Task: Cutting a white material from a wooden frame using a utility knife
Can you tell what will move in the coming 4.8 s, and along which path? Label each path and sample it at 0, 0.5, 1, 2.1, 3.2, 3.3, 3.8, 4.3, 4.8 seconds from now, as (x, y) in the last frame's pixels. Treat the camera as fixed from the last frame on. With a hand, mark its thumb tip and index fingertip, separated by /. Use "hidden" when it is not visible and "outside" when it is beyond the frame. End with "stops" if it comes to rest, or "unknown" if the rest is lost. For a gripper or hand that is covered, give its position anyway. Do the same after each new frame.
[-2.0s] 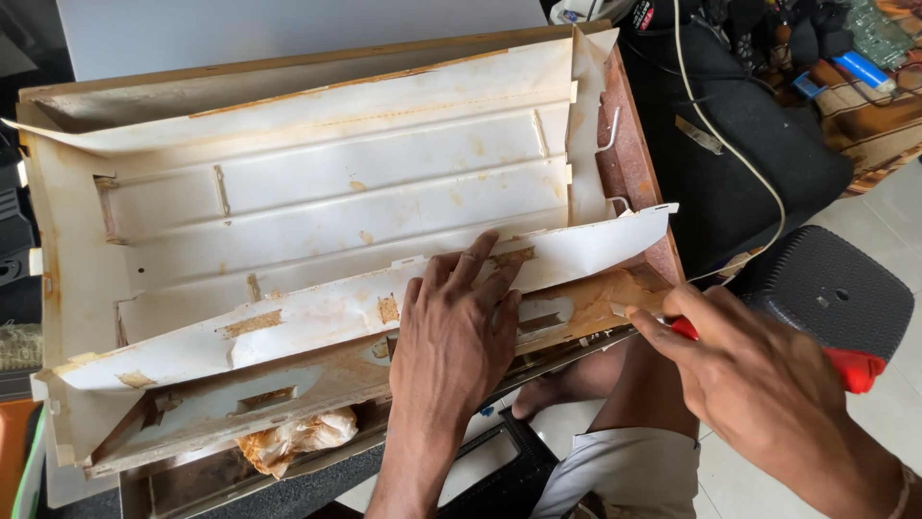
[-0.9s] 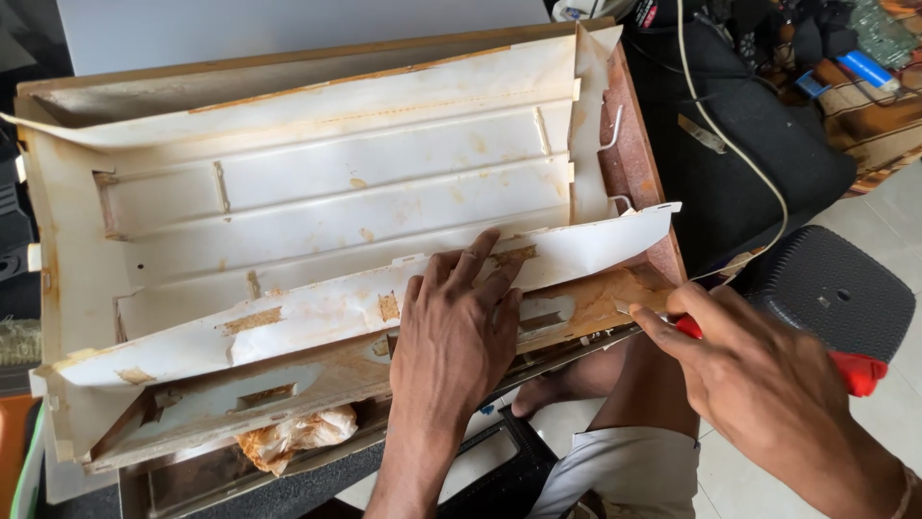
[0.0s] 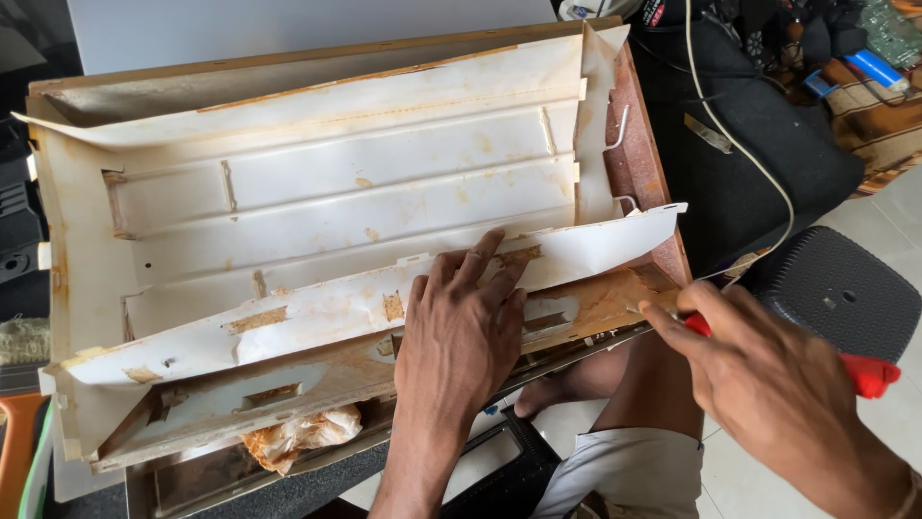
red utility knife: (769, 346) (769, 353) (770, 353) (780, 363) (746, 364) (763, 344) (756, 356) (765, 341) (763, 319)
right hand: (709, 361)/(649, 306) (698, 364)/(650, 313) (700, 363)/(652, 311) (710, 375)/(660, 318) (683, 375)/(633, 326) (697, 355)/(653, 294) (693, 373)/(640, 318) (700, 355)/(649, 300) (700, 321)/(646, 281)

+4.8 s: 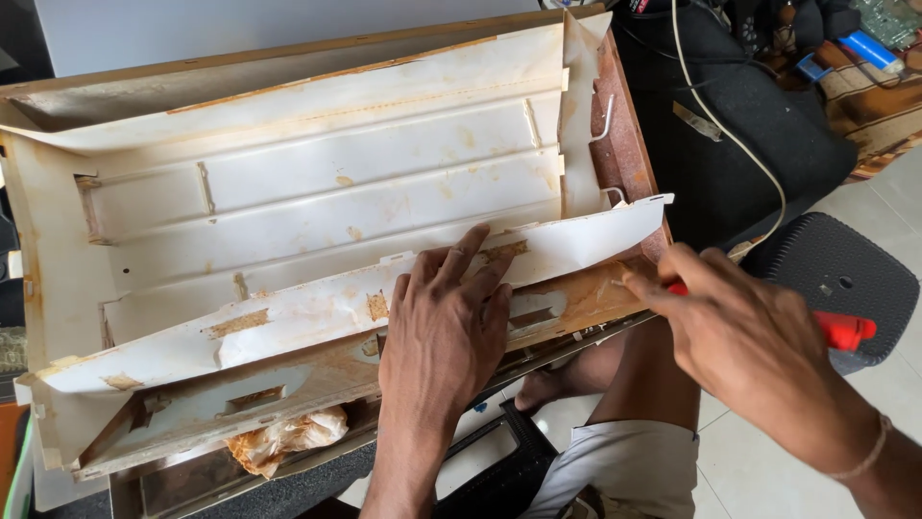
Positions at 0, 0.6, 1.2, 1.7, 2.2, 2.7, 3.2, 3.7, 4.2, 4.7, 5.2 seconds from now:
red utility knife: (749, 308) (743, 295) (750, 294) (756, 288) (755, 291) (748, 318) (740, 321) (743, 301) (733, 303) (737, 321) (739, 310)
right hand: (687, 312)/(631, 274) (684, 307)/(628, 271) (688, 309)/(632, 278) (698, 307)/(635, 271) (696, 297)/(639, 269) (690, 338)/(628, 296) (682, 342)/(623, 299) (683, 312)/(627, 273) (676, 316)/(617, 278) (677, 343)/(621, 299) (677, 325)/(623, 283)

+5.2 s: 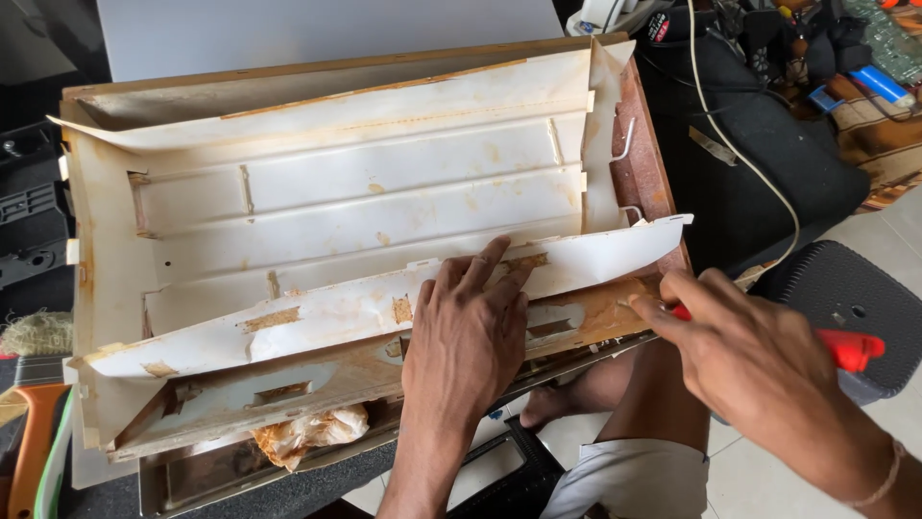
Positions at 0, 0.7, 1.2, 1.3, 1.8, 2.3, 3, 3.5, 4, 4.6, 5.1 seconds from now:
red utility knife: (755, 329) (753, 338) (761, 324) (772, 329) (782, 338) (787, 350) (747, 345) (728, 351) (741, 347) (748, 357) (754, 364)
right hand: (693, 341)/(639, 298) (699, 362)/(636, 317) (714, 348)/(647, 313) (738, 356)/(662, 319) (739, 357)/(662, 318) (732, 361)/(662, 320) (704, 370)/(631, 330) (680, 370)/(621, 338) (681, 364)/(622, 326) (709, 369)/(632, 328) (712, 380)/(637, 330)

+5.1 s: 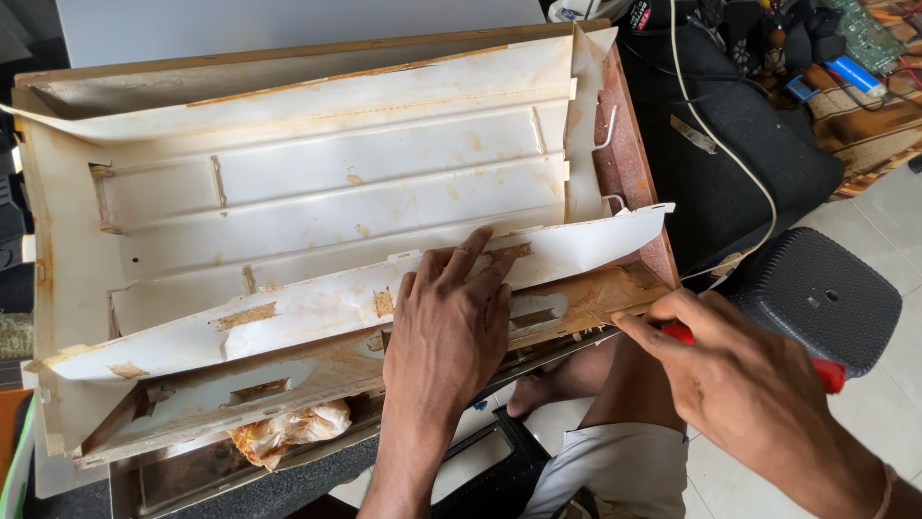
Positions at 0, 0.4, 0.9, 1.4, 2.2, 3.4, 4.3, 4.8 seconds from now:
red utility knife: (732, 349) (738, 354) (736, 350) (735, 353) (737, 355) (735, 328) stops
right hand: (692, 366)/(619, 319) (679, 367)/(618, 325) (685, 366)/(620, 319) (681, 364)/(619, 324) (685, 365)/(622, 320) (687, 341)/(627, 304) (692, 346)/(629, 303) (680, 341)/(622, 303)

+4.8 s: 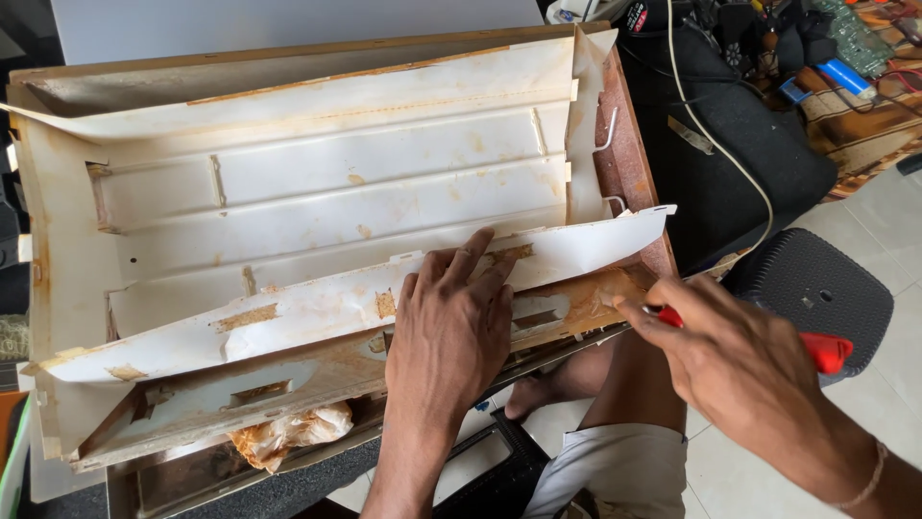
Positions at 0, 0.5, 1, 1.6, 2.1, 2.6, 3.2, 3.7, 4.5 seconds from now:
red utility knife: (733, 330) (739, 314) (734, 310) (745, 304) (732, 306) (734, 303) (725, 334) (731, 346) (725, 345)
right hand: (680, 340)/(623, 302) (687, 324)/(629, 287) (679, 317)/(626, 287) (680, 314)/(629, 285) (681, 321)/(624, 285) (687, 310)/(628, 287) (684, 356)/(613, 314) (684, 367)/(619, 323) (678, 362)/(614, 327)

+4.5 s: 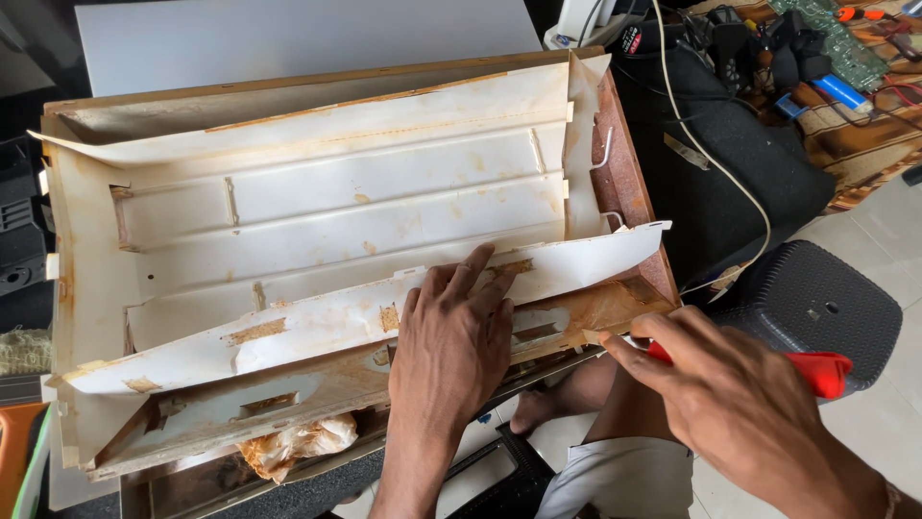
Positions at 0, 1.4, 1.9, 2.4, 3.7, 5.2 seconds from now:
right hand: (676, 376)/(612, 341) (687, 373)/(617, 334) (656, 381)/(597, 338) (692, 371)/(616, 330) (689, 375)/(613, 327) (653, 373)/(602, 328)

